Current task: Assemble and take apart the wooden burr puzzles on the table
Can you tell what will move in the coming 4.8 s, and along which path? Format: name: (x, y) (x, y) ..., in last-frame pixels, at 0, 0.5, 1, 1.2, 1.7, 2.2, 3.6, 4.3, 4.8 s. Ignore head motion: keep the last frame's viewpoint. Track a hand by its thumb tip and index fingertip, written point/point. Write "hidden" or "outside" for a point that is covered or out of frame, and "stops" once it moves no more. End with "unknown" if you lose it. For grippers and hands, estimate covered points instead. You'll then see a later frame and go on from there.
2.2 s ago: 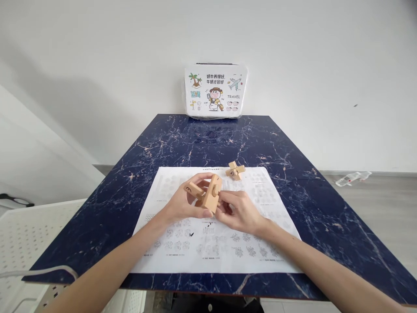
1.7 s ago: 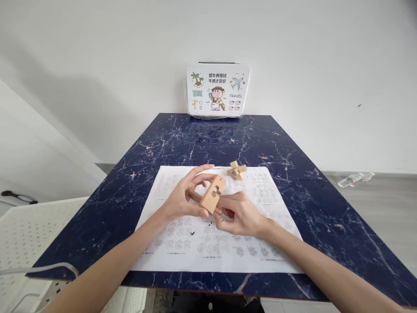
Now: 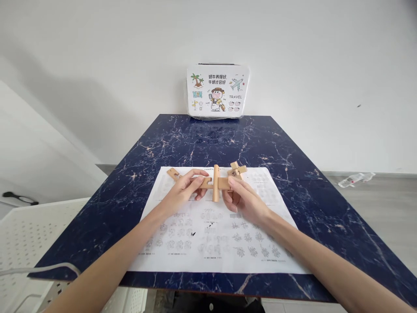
flat brown wooden slat with keyhole slot: (175, 175) (175, 175) (175, 175) (175, 175) (175, 175) (175, 175) (181, 173) (187, 173) (177, 172)
flat brown wooden slat with side notch: (212, 183) (215, 186) (214, 179) (206, 174) (204, 196) (212, 200) (178, 195) (184, 181) (166, 181)
flat brown wooden slat with center slot: (216, 183) (219, 187) (235, 180) (234, 177) (219, 185) (217, 191) (177, 189) (182, 177) (171, 176)
left hand: (204, 177)/(209, 179) (207, 181)/(211, 180) (204, 176)/(208, 177) (196, 168)/(199, 173) (203, 180)/(199, 193) (206, 185)/(197, 185) (180, 200)/(177, 173) (184, 179)/(181, 167) (184, 179)/(179, 167)
right hand: (227, 180)/(227, 194) (228, 185)/(214, 179) (235, 174)/(225, 175) (233, 172)/(224, 173) (220, 187)/(218, 182) (219, 191)/(214, 190) (222, 191)/(216, 185) (222, 192)/(215, 186) (235, 173)/(236, 163)

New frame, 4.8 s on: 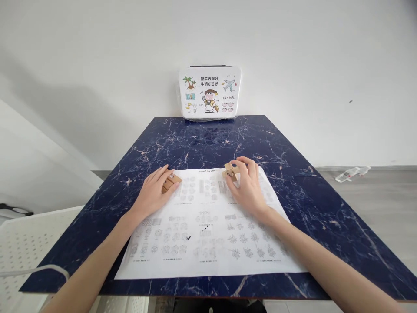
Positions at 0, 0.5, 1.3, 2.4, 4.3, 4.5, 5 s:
pale notched wooden block: (230, 170) (227, 170) (212, 187) (211, 181) (205, 186) (206, 188) (217, 183)
pale notched wooden block: (235, 170) (233, 173) (217, 186) (215, 176) (212, 188) (215, 190) (199, 175)
pale notched wooden block: (229, 175) (228, 176) (208, 185) (207, 185) (202, 195) (216, 182) (209, 179)
left hand: (178, 184)/(174, 171) (179, 185)/(172, 168) (208, 192)/(206, 186) (208, 191)/(202, 179) (198, 179)/(208, 192) (204, 181)/(208, 195) (191, 170)/(200, 181)
right hand: (229, 175)/(229, 165) (225, 178)/(227, 168) (209, 200)/(209, 179) (214, 189)/(217, 198) (212, 195)/(211, 183) (206, 204)/(210, 172) (214, 195)/(216, 172)

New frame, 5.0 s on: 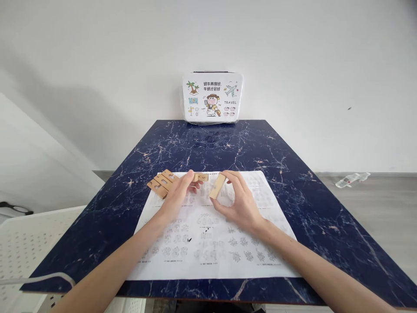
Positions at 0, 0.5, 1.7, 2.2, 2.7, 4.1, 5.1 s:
pale notched wooden block: (218, 185) (205, 183) (209, 195) (207, 195) (203, 201) hidden (168, 182)
pale notched wooden block: (201, 177) (206, 189) (200, 185) (199, 189) hidden (150, 184) (150, 184)
pale notched wooden block: (211, 181) (205, 178) (216, 199) (214, 199) (212, 198) hidden (180, 170)
left hand: (194, 172)/(202, 184) (210, 192)/(207, 180) (203, 191)/(204, 179) (210, 203)/(209, 181) (216, 210)/(215, 189) (195, 186)/(194, 175) (207, 203)/(208, 204)
right hand: (215, 198)/(218, 175) (215, 195)/(214, 178) (220, 188)/(219, 189) (218, 191)/(213, 188) (217, 193)/(211, 186) (216, 198)/(210, 192) (215, 200)/(210, 201)

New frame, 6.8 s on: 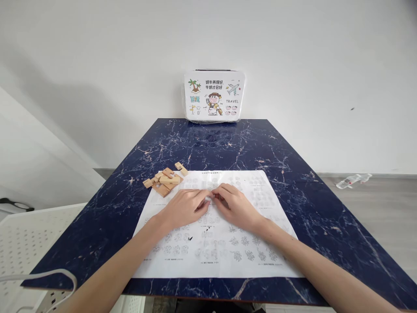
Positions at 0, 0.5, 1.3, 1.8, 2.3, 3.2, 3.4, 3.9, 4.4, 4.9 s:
pale notched wooden block: (169, 180) (169, 180) (174, 177) (175, 181) (196, 207) (199, 219) (195, 216) (196, 208) (196, 207) (195, 204)
pale notched wooden block: (151, 182) (151, 182) (161, 177) (166, 175) (185, 202) (184, 220) (180, 221) (191, 219) (191, 221) (190, 218)
left hand: (207, 201)/(210, 200) (207, 201)/(209, 201) (183, 179)/(172, 165) (174, 188)/(176, 181) (196, 212)/(196, 205) (181, 225)/(181, 221) (179, 226)/(178, 221) (193, 226)/(185, 223) (191, 228)/(185, 224) (192, 223)/(184, 223)
right hand: (217, 198)/(212, 200) (218, 197)/(211, 199) (218, 195)/(210, 197) (217, 196)/(209, 197) (217, 196)/(209, 197) (205, 218)/(200, 214) (203, 220)/(200, 213) (203, 218)/(206, 213) (201, 217)/(207, 215) (202, 211)/(204, 206)

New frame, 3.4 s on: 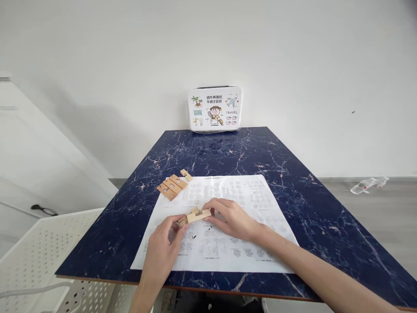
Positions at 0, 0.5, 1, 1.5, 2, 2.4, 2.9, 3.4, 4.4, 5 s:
pale notched wooden block: (199, 215) (198, 207) (199, 206) (198, 204) (208, 193) (212, 192) hidden hidden (211, 196) (211, 196)
pale notched wooden block: (186, 219) (194, 215) (194, 217) (193, 215) (189, 209) (185, 218) (183, 223) (184, 227) (210, 249) (208, 254)
pale notched wooden block: (186, 175) (186, 175) (186, 175) (186, 175) (186, 175) (186, 175) (184, 175) (189, 191) (218, 247) (216, 249)
left hand: (185, 224)/(184, 220) (196, 222)/(189, 220) (195, 224)/(190, 221) (195, 220)/(189, 221) (191, 217)/(185, 222) (187, 225)/(182, 225) (177, 225)/(178, 216) (175, 226)/(180, 226) (225, 263)/(220, 223) (226, 267)/(216, 231)
right hand: (206, 218)/(203, 212) (205, 215)/(208, 211) (203, 214)/(209, 214) (204, 209)/(205, 205) (214, 196)/(214, 194) (216, 194)/(215, 190) (186, 175)/(188, 174) (193, 185)/(192, 197) (229, 242)/(220, 237) (224, 247)/(222, 253)

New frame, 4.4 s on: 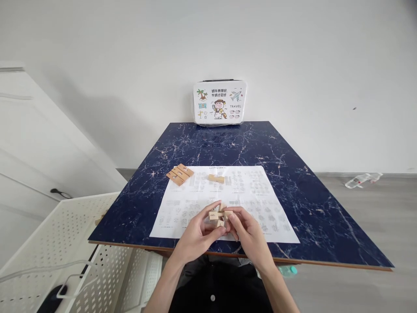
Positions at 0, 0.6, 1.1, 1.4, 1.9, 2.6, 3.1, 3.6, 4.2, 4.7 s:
pale notched wooden block: (216, 178) (216, 178) (216, 178) (216, 178) (216, 178) (216, 180) (222, 212) (223, 214) (223, 216) (223, 211)
pale notched wooden block: (221, 217) (220, 218) (223, 223) (222, 228) (222, 226) (214, 220) (216, 221) (217, 221) (218, 222) (223, 222)
left hand: (227, 227)/(222, 201) (228, 231)/(220, 207) (222, 222)/(221, 211) (219, 222)/(221, 215) (233, 244)/(223, 212) (223, 227)/(213, 205) (223, 227)/(213, 205) (225, 228)/(213, 203) (225, 227)/(214, 203) (225, 226)/(219, 205)
right hand: (231, 213)/(223, 211) (227, 216)/(225, 222) (227, 211)/(231, 225) (225, 212)/(233, 231) (222, 208)/(228, 232) (221, 183)/(219, 181) (227, 220)/(221, 213) (227, 220)/(217, 220) (229, 216)/(217, 211) (230, 215)/(221, 207)

